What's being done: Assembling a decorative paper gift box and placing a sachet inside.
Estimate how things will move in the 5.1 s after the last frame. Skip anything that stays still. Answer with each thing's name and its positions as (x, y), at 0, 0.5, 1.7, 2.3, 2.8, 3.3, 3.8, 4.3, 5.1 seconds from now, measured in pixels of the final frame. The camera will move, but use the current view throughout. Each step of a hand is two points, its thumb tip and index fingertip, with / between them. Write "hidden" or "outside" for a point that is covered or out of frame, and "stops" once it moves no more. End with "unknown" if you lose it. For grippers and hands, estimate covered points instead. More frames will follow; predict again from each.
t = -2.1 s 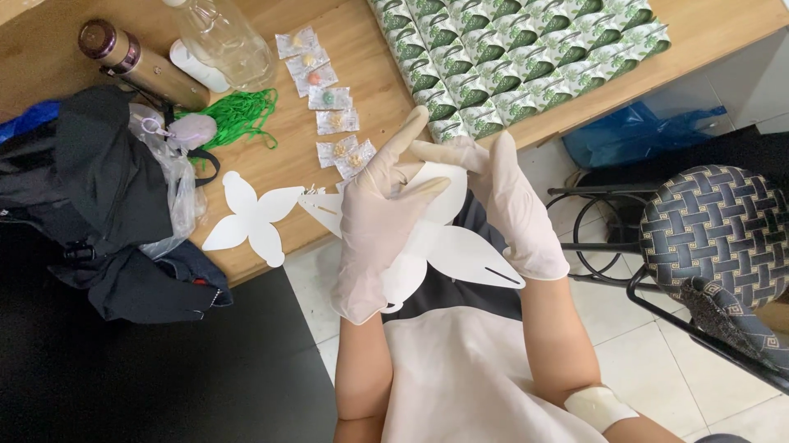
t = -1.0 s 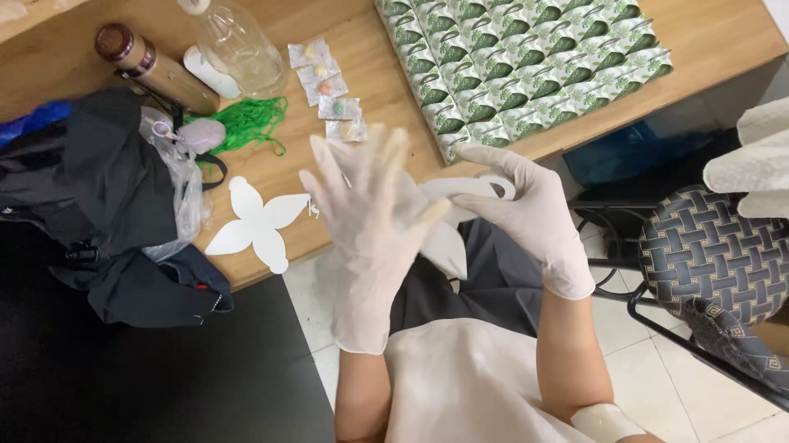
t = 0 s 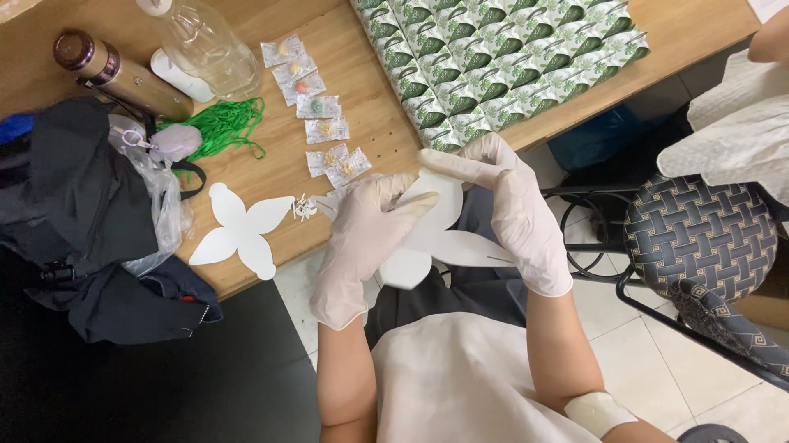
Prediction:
petal-shaped paper gift box: (422, 234) (417, 241) (364, 169) (537, 130) (542, 171) (497, 191) (410, 196) (417, 189) (414, 189)
small clear sachet with yellowish contents: hidden hidden hidden (418, 196) (430, 198) (374, 196) (401, 196) (421, 181) (416, 186)
left hand: (435, 201)/(432, 188) (437, 204)/(436, 198) (309, 208)/(331, 173) (413, 213)/(401, 192) (425, 201)/(422, 188) (381, 191)/(368, 184) (388, 189)/(389, 188) (420, 187)/(412, 180) (412, 182)/(408, 186)
right hand: (504, 175)/(433, 154) (479, 161)/(420, 166) (432, 169)/(437, 144) (629, 115)/(620, 108) (623, 139)/(621, 138) (561, 158)/(552, 151) (443, 170)/(441, 166) (440, 164)/(439, 163) (414, 194)/(434, 181)

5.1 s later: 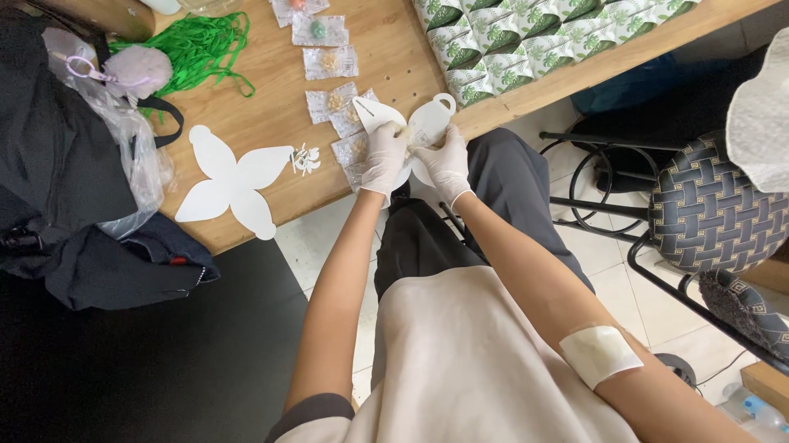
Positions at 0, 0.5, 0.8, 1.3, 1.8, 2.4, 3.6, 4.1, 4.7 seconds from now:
petal-shaped paper gift box: (411, 141) (405, 149) (405, 146) (403, 144) (406, 140) (412, 142) (413, 143) (420, 144) (428, 149)
left hand: (409, 133)/(403, 136) (380, 201)/(371, 212) (394, 179)/(389, 178) (419, 159)/(400, 148) (419, 158)/(397, 118) (422, 158)/(405, 117) (369, 142)/(341, 128) (393, 146)/(389, 131) (419, 157)/(426, 132)
right hand: (411, 149)/(435, 135) (412, 150)/(438, 129) (415, 148)/(438, 130) (420, 151)/(426, 135) (420, 155)/(413, 136) (423, 147)/(423, 139) (431, 145)/(432, 144) stops

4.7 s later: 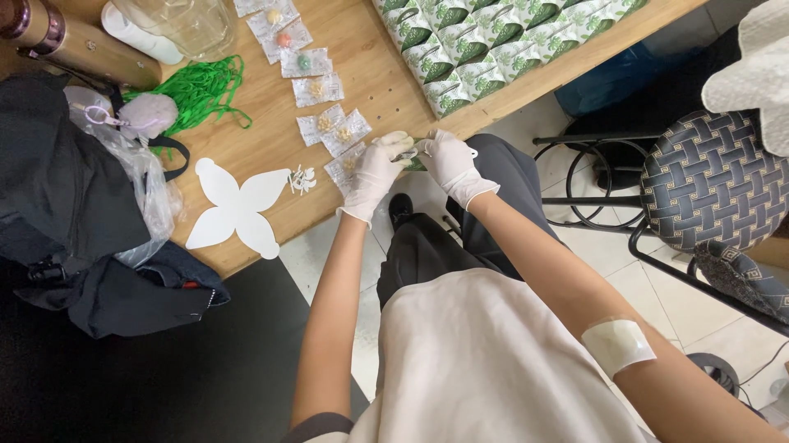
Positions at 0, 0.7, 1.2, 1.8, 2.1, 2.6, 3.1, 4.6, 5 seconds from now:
petal-shaped paper gift box: (415, 156) (419, 154) (423, 157) (427, 150) (428, 150) (424, 150) (423, 148) (406, 158) (400, 147)
left hand: (408, 165)/(412, 140) (414, 151)/(409, 142) (406, 150)/(413, 146) (418, 159)/(412, 152) (413, 157)/(413, 153) (411, 159)/(411, 153) (414, 159)/(410, 153) (362, 168)/(367, 162) (346, 157)/(362, 145)
right hand: (421, 156)/(418, 149) (422, 156)/(425, 149) (425, 159)/(426, 152) (425, 158)/(431, 151) (418, 156)/(431, 160) (422, 153)/(428, 154) (424, 149)/(427, 147) (423, 125)/(419, 113) (422, 135)/(421, 134)

